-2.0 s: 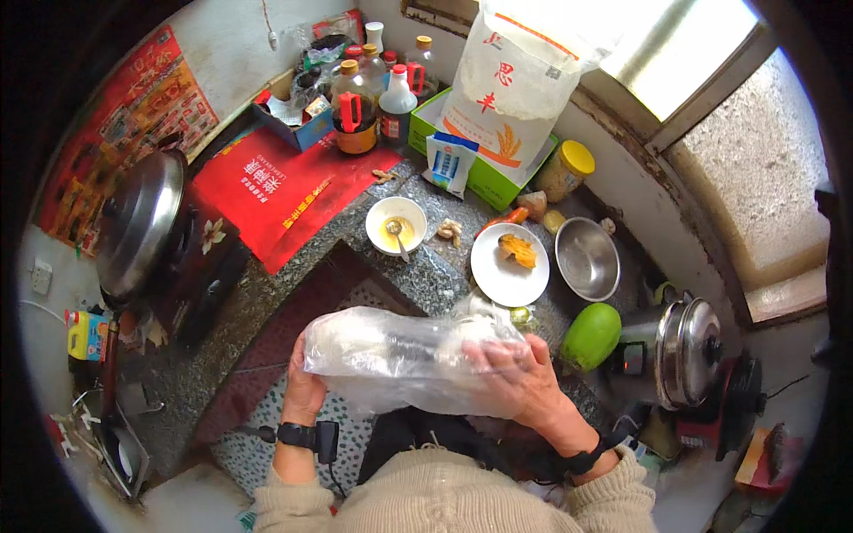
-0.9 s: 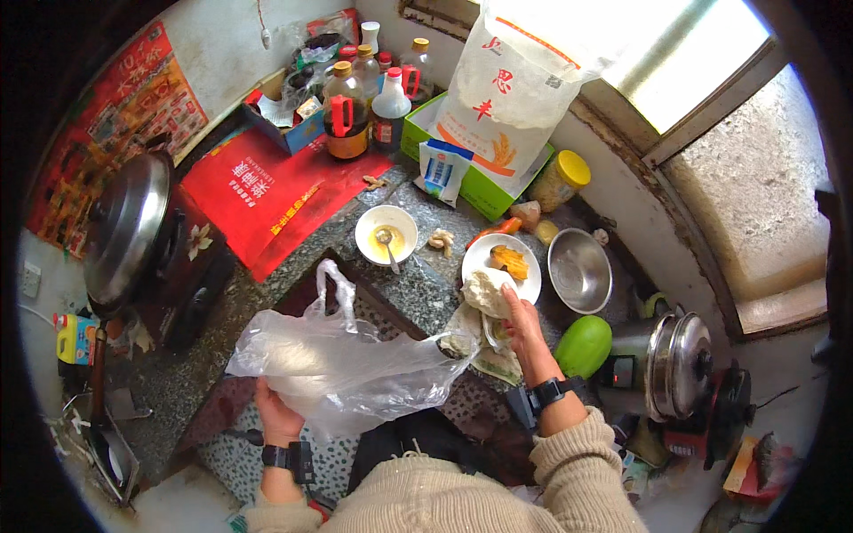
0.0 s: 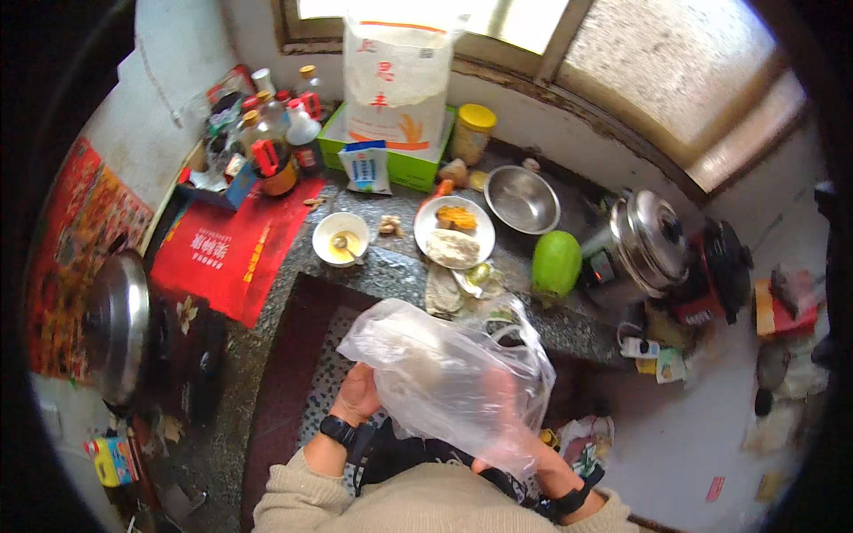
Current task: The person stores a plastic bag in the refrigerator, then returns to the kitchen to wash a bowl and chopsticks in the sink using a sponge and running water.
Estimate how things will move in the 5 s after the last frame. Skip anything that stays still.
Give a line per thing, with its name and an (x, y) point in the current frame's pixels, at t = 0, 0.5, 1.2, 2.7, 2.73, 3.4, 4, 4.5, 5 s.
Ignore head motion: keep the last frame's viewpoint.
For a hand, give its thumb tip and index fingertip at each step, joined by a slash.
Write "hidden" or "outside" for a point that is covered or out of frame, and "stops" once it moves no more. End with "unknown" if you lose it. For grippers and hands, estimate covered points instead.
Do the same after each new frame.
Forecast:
clear plastic bag of white buns: (433, 370) (538, 466) outside outside outside outside outside outside hidden
left hand: (372, 355)/(394, 344) (521, 450)/(531, 445) outside outside outside outside outside outside unknown
right hand: (466, 474)/(502, 366) (590, 480)/(606, 460) outside outside outside outside outside outside unknown

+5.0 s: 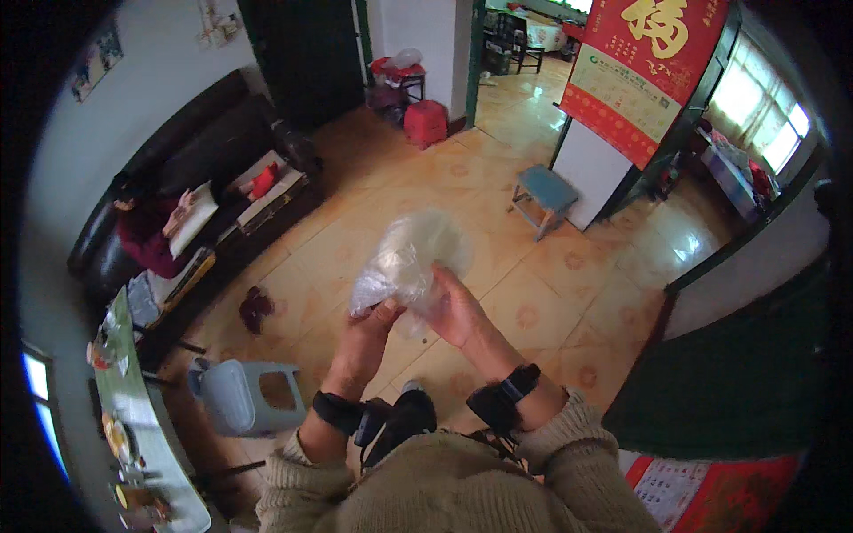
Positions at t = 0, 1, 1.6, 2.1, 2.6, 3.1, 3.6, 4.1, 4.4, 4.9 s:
clear plastic bag of white buns: (411, 260) (461, 29) (513, 21) (542, 12) (547, 11) (533, 3) (539, 6) (517, 3) (498, 1) outside
left hand: (390, 299)/(393, 281) (486, 89)/(496, 96) (498, 55)/(502, 61) (524, 39)/(529, 42) (528, 38)/(530, 39) (535, 38)/(538, 40) (546, 24)/(553, 27) (532, 21)/(536, 23) (522, 20)/(526, 22) (493, 3)/(502, 1)
right hand: (439, 263)/(413, 261) (479, 33)/(464, 31) (523, 26)/(512, 22) (549, 17)/(541, 14) (552, 14)/(545, 13) (540, 7)/(532, 3) (545, 11)/(535, 5) (525, 5)/(515, 4) (505, 2)/(495, 2) outside

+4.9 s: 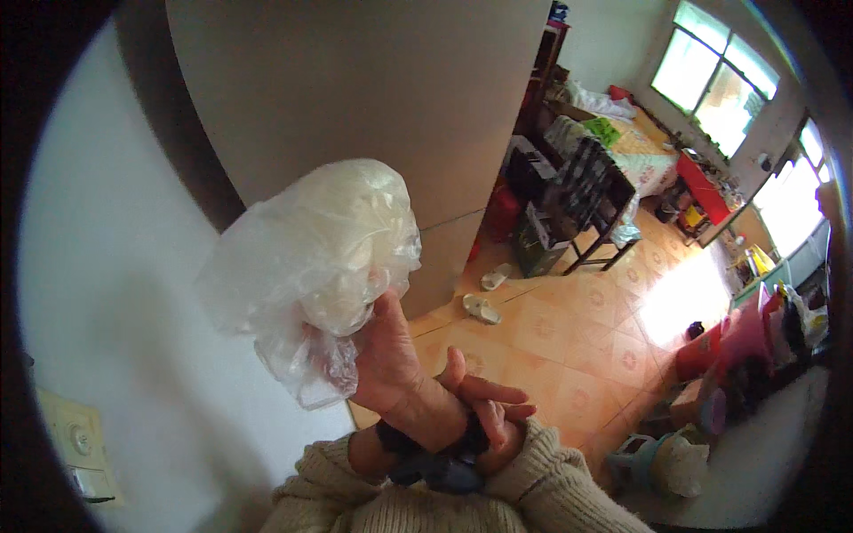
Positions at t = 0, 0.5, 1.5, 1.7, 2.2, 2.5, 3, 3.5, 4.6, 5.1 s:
clear plastic bag of white buns: (327, 253) (334, 228) (488, 298) (505, 315) (535, 387) (542, 428) (591, 435) (466, 354) (527, 258) (537, 262)
silver upper refrigerator door: (367, 93) (367, 93) (347, 89) (350, 98) (383, 104) (464, 102) (636, 116) (634, 138) stops
left hand: (439, 360)/(506, 367) (413, 297)/(461, 290) (249, 195)/(235, 191) (250, 210)/(235, 203) (365, 332)/(348, 328) (515, 393)/(495, 371) (519, 441)/(517, 392) (435, 385)/(445, 341) (496, 287)/(530, 264) (473, 221)/(461, 211)
right hand: (376, 281)/(316, 275) (353, 264)/(319, 266) (503, 333)/(499, 313) (524, 344)/(512, 329) (546, 406)/(528, 365) (542, 441)/(534, 397) (566, 432)/(568, 378) (475, 385)/(469, 341) (546, 355)/(547, 337) (523, 317)/(519, 305)

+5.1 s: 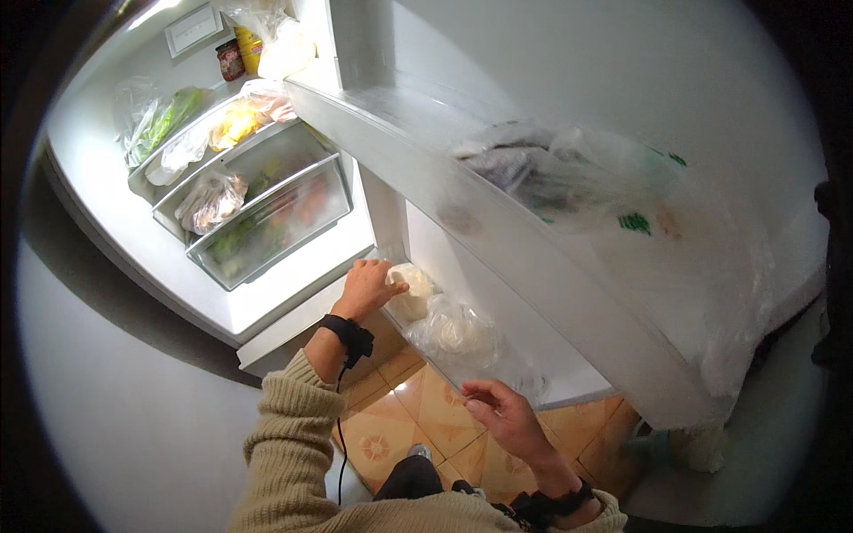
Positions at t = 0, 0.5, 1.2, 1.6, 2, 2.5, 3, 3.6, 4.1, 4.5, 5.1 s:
silver upper refrigerator door: (573, 200) (573, 200) (573, 200) (573, 200) (573, 200) (573, 200) (573, 200) (573, 200) (556, 113) (499, 123) (205, 125)
curved brown sausage: hidden hidden hidden hidden hidden (408, 306) (383, 261) (330, 401) (354, 496) outside outside
round pale bun in plastic wrap: (412, 289) (424, 296) (433, 296) (434, 296) (436, 296) (433, 291) (419, 293) (392, 283) (392, 283) (392, 283) hidden
left hand: (405, 283)/(391, 272) (412, 274)/(404, 274) (397, 272)/(397, 265) (415, 305)/(410, 292) (409, 315)/(406, 302) (410, 301)/(403, 293) (373, 268)/(368, 250) (328, 410)/(310, 391) (357, 506)/(329, 490) outside outside
right hand: (471, 403)/(467, 386) (420, 338)/(426, 317) (428, 320)/(433, 286) (442, 319)/(445, 287) (440, 319)/(445, 288) (444, 315)/(451, 286) (424, 326)/(428, 294) (658, 405)/(688, 397) (723, 312)/(713, 283) (641, 463)/(628, 415) (193, 395)/(177, 371)

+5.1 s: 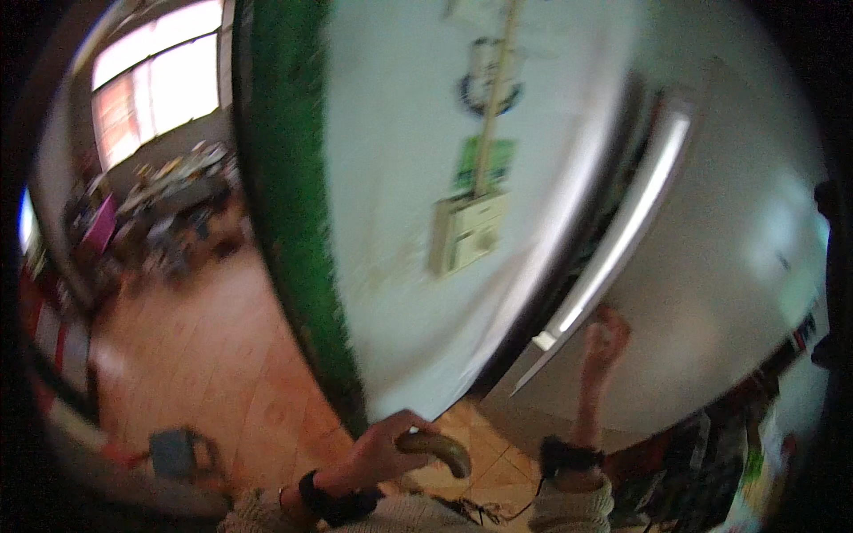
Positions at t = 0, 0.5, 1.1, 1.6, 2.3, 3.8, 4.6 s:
silver upper refrigerator door: (700, 253) (621, 322) hidden hidden hidden hidden hidden
curved brown sausage: (437, 446) (335, 510) (144, 435) (108, 356) (94, 262) (107, 191) (129, 187)
left hand: (433, 460)/(433, 432) (345, 493)/(329, 465) (192, 455)/(182, 432) (135, 377)/(137, 363) (101, 300)/(101, 299) (78, 243)/(79, 243) (91, 226)/(91, 227)
right hand: (599, 331)/(610, 316) (601, 282)/(610, 269) (374, 424)/(360, 393) (163, 392)/(164, 376) (115, 278)/(120, 282) (117, 194)/(115, 198) (135, 193)/(135, 195)

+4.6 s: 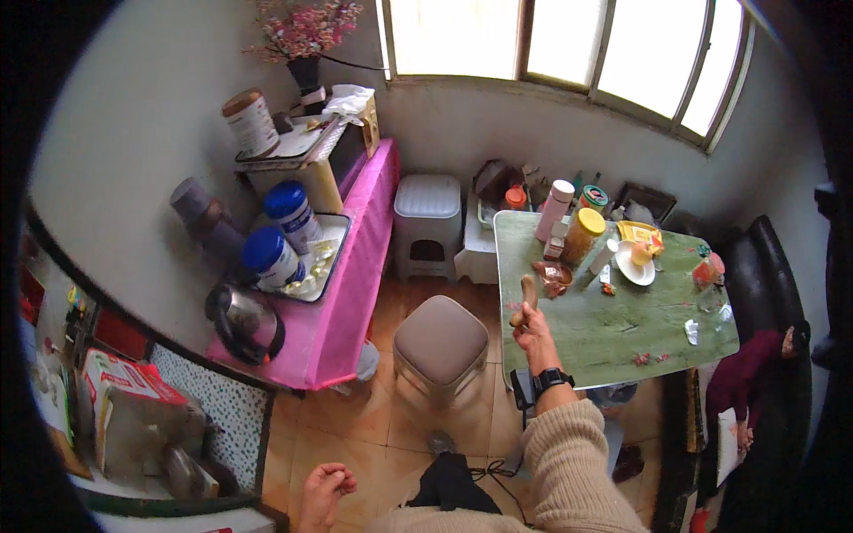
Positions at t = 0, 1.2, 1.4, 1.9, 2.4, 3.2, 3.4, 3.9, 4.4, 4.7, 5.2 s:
curved brown sausage: (526, 298) (514, 274) (514, 274) hidden hidden hidden hidden hidden hidden hidden hidden
left hand: (337, 474)/(337, 469) (303, 436)/(309, 433) (252, 444)/(258, 441) (152, 435)/(156, 431) (117, 374)/(120, 372) (108, 322)/(110, 320) (108, 313)/(109, 312) (115, 271)/(117, 271) (125, 245)/(126, 245) (127, 243)/(128, 243) (131, 231)/(133, 232)
right hand: (525, 301)/(523, 305) (477, 287)/(483, 281) (362, 317)/(367, 307) (136, 391)/(135, 391) (116, 358)/(118, 360) (125, 269)/(125, 269) (132, 253)/(132, 252) (139, 232)/(142, 232) (158, 215)/(163, 210) (170, 215)/(175, 211) (159, 212)/(161, 212)

